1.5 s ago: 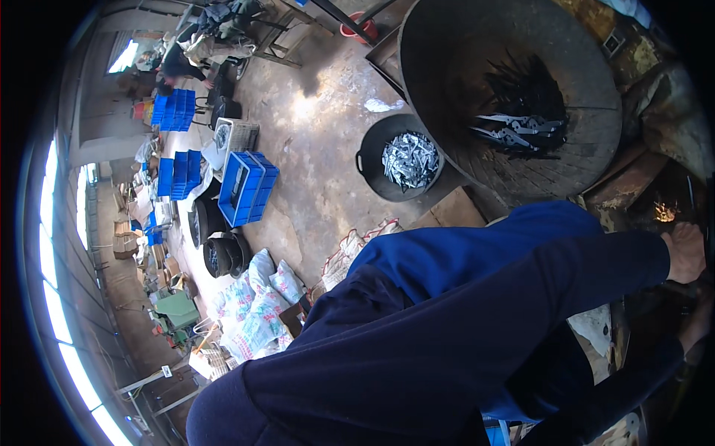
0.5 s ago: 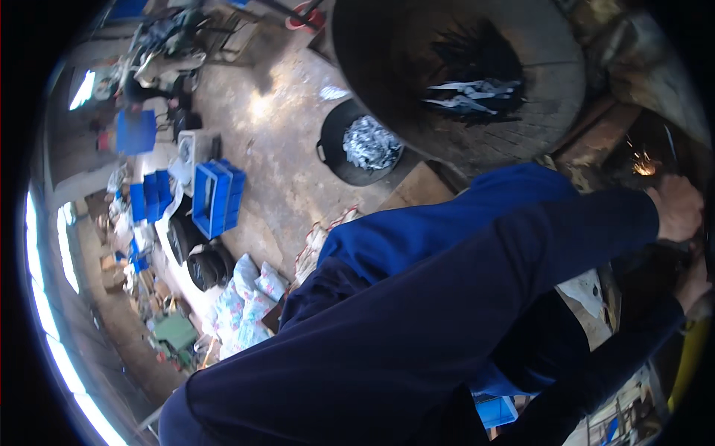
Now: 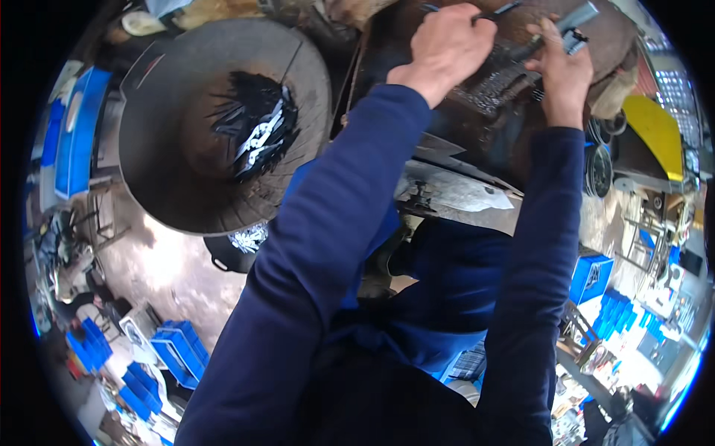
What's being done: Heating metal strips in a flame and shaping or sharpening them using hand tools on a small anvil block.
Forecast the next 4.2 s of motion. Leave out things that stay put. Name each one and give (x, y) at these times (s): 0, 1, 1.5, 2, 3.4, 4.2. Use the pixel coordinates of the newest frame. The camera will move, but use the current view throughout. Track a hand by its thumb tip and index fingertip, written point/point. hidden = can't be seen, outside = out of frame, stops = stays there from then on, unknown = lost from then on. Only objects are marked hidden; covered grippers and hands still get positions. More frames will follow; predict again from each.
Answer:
steel lever handle of the grinding jig: (561, 27) (528, 49) (531, 46) (529, 48) (558, 141) (472, 220)
bundle of ground shear blades with bright tips: (571, 45) (563, 47) (564, 44) (561, 44) (559, 151) (546, 169)
single dark shear blade: (489, 14) hidden hidden (467, 12) (486, 12) (462, 69)
left hand: (481, 19)/(470, 14) (480, 13)/(473, 22) (482, 13)/(473, 22) (484, 12)/outside (500, 29)/(485, 28) (451, 68)/(441, 68)
right hand: (544, 22)/(547, 20) (545, 20)/(546, 25) (544, 21)/(545, 26) (541, 20)/(542, 22) (519, 138)/(523, 118) (530, 144)/(523, 139)

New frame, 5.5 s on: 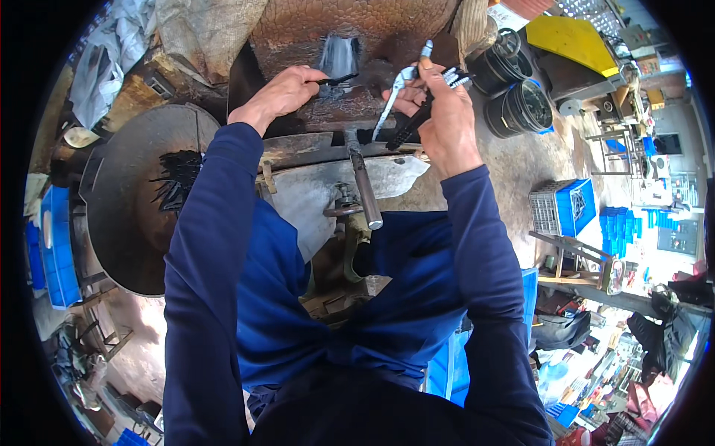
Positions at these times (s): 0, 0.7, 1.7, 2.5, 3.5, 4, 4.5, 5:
steel lever handle of the grinding jig: (364, 187) (364, 187) (376, 42) outside outside outside outside outside
bundle of ground shear blades with bright tips: (429, 103) (429, 112) (393, 59) outside outside outside outside outside
single shiny shear blade: (403, 80) (425, 105) hidden hidden hidden hidden hidden hidden
handful of dark shear blades: hidden hidden hidden hidden (198, 202) (188, 201) (183, 205) (161, 184)
left hand: (312, 87)/(323, 83) (304, 72)/(302, 71) (283, 27)/(281, 24) (308, 19)/(311, 20) (199, 214)/(192, 204) (193, 205)/(186, 201) (192, 205)/(185, 201) (166, 191)/(169, 188)
right hand: (427, 65)/(417, 68) (397, 100)/(398, 106) (351, 59)/(364, 54) outside outside outside outside outside

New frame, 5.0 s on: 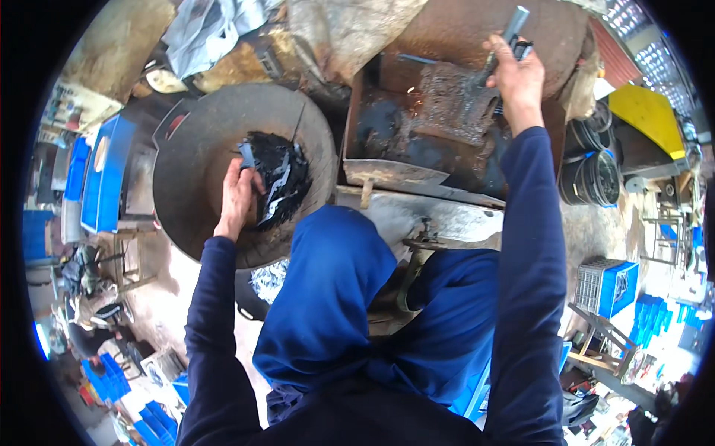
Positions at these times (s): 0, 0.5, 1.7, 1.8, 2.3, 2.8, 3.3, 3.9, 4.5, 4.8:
bundle of ground shear blades with bright tips: (518, 56) (514, 54) (526, 56) (526, 56) (534, 68) hidden hidden hidden hidden hidden
handful of dark shear blades: (247, 159) (286, 80) (469, 49) (468, 47) hidden hidden hidden hidden hidden hidden
left hand: (250, 169)/(254, 167) (273, 83)/(302, 92) (459, 62)/(460, 77) (458, 61)/(460, 77) (465, 55)/(475, 72) (479, 60)/(483, 62) (490, 65)/(482, 60) (494, 65)/(482, 57) (489, 56)/(489, 56) (478, 45)/(476, 52)
right hand: (492, 37)/(493, 40) (488, 38)/(492, 39) (498, 36)/(497, 38) (499, 37)/(498, 39) (507, 38)/(506, 50) (518, 57)/(524, 62) (524, 63)/(531, 62) (530, 67)/(534, 55) (522, 52)/(527, 51) (512, 41)/(513, 50)

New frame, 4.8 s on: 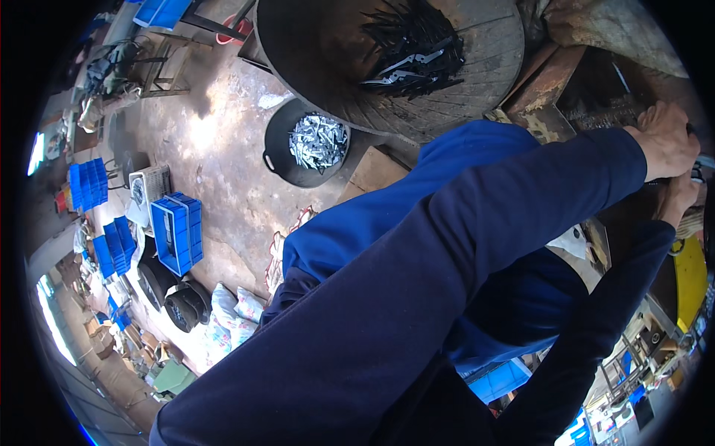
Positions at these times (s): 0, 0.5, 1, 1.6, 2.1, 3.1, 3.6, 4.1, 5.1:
steel lever handle of the grinding jig: hidden (667, 243) (579, 256) (582, 252) (582, 252) (582, 252) (582, 252) (582, 255) (692, 162)
bundle of ground shear blades with bright tips: hidden (660, 247) (593, 247) (648, 231) (649, 232) (642, 246) (643, 254) (586, 256) (691, 181)
single dark shear blade: hidden hidden hidden (627, 169) (642, 191) (648, 221) hidden hidden hidden
handful of dark shear blades: hidden (680, 120) (628, 134) (650, 136) (651, 138) (608, 140) (624, 130) (631, 122) (678, 157)
left hand: (685, 143)/(675, 138) (676, 139)/(662, 130) (624, 138)/(617, 120) (646, 145)/(638, 147) (648, 147)/(637, 148) (605, 135)/(605, 127) (619, 131)/(611, 119) (625, 123)/(619, 108) (667, 160)/(660, 157)
right hand: (686, 149)/(679, 151) (648, 212)/(653, 198) (587, 246)/(593, 228) (665, 212)/(660, 202) (665, 208)/(660, 202) (666, 236)/(660, 227) (645, 228)/(641, 229) (566, 244)/(586, 227) (682, 153)/(677, 147)

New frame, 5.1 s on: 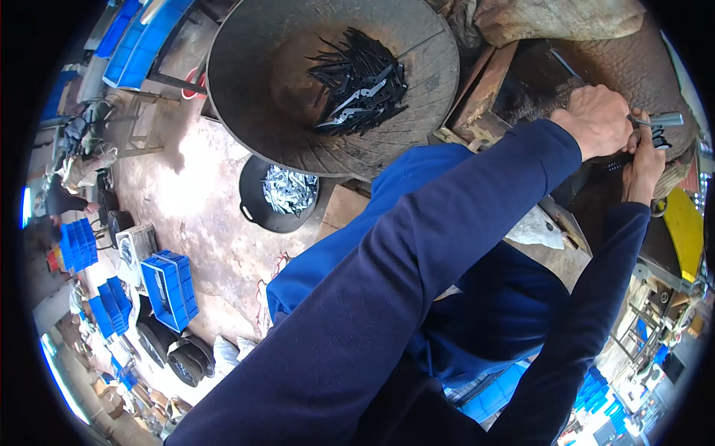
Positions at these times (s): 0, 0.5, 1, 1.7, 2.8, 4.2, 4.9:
handful of dark shear blades: (635, 120) (633, 127) (634, 133) (633, 134) stops
left hand: (623, 128)/(615, 128) (620, 133)/(611, 128) (620, 138)/(607, 131) (621, 139)/(609, 133) (619, 142)/(608, 134) stops

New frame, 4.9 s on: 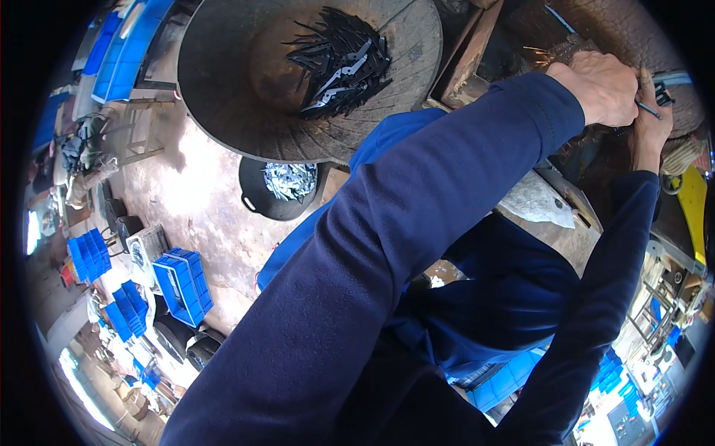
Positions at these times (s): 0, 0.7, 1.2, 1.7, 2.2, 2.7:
left hand: (627, 109)/(617, 101) (625, 110)/(621, 97) (625, 109)/(621, 97) (627, 100)/(619, 97) (627, 98)/(622, 91) (625, 70)/(608, 66)

